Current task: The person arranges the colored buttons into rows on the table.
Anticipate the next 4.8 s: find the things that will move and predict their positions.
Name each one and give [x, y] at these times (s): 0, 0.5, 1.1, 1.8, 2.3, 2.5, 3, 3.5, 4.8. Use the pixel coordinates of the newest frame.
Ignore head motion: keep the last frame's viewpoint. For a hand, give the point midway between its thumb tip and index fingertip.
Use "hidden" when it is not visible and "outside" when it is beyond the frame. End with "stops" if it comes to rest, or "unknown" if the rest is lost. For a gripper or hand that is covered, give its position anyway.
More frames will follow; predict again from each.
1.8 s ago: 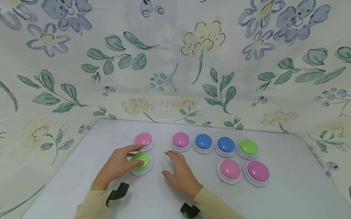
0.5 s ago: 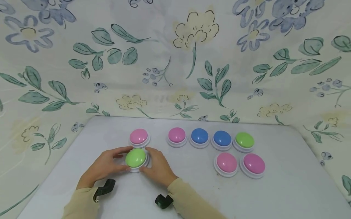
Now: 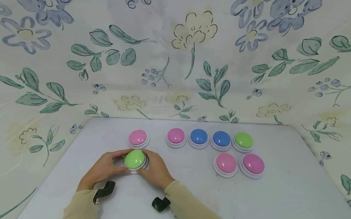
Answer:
green button with white base: [135, 161] [136, 160] [137, 159] [142, 155] [149, 155] [153, 155] [166, 157] [176, 157] [196, 159]
left hand: [125, 159] [125, 159] [126, 158] [130, 153] [138, 154] [142, 155] [154, 155] [165, 156] [185, 158]
right hand: [133, 158] [132, 158] [133, 157] [138, 153] [146, 154] [150, 154] [161, 155] [171, 156] [190, 158]

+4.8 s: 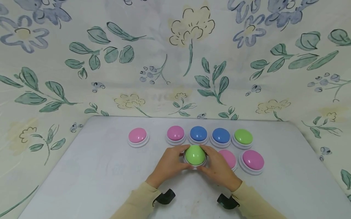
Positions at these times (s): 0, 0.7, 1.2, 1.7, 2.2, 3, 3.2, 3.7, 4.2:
left hand: [184, 156] [186, 158] [188, 158] [185, 155] [171, 142] [151, 132] [147, 131] [138, 129] [131, 129]
right hand: [189, 155] [192, 157] [192, 157] [189, 155] [181, 149] [162, 144] [158, 142] [151, 140] [147, 138]

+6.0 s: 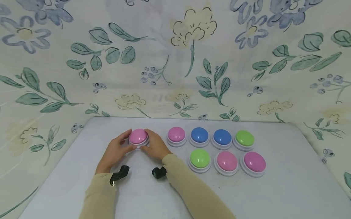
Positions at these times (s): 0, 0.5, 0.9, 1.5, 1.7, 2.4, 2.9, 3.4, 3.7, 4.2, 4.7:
pink button with white base: [139, 137] [138, 138] [139, 138] [139, 138] [141, 138] [145, 136] [148, 135] [151, 139] [154, 141] [158, 144] [162, 148]
left hand: [126, 137] [126, 138] [126, 138] [127, 139] [128, 139] [131, 137] [135, 136] [138, 140] [141, 142] [146, 145] [150, 150]
right hand: [135, 137] [135, 136] [135, 136] [136, 136] [138, 137] [141, 135] [145, 134] [149, 138] [151, 140] [156, 143] [159, 147]

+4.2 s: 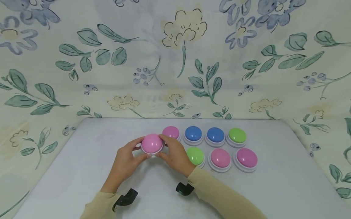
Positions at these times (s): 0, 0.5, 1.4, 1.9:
pink button with white base: [152, 145] [157, 149] [162, 155] [164, 155]
left hand: [140, 146] [144, 151] [149, 155] [153, 155]
right hand: [150, 144] [154, 148] [159, 153] [161, 153]

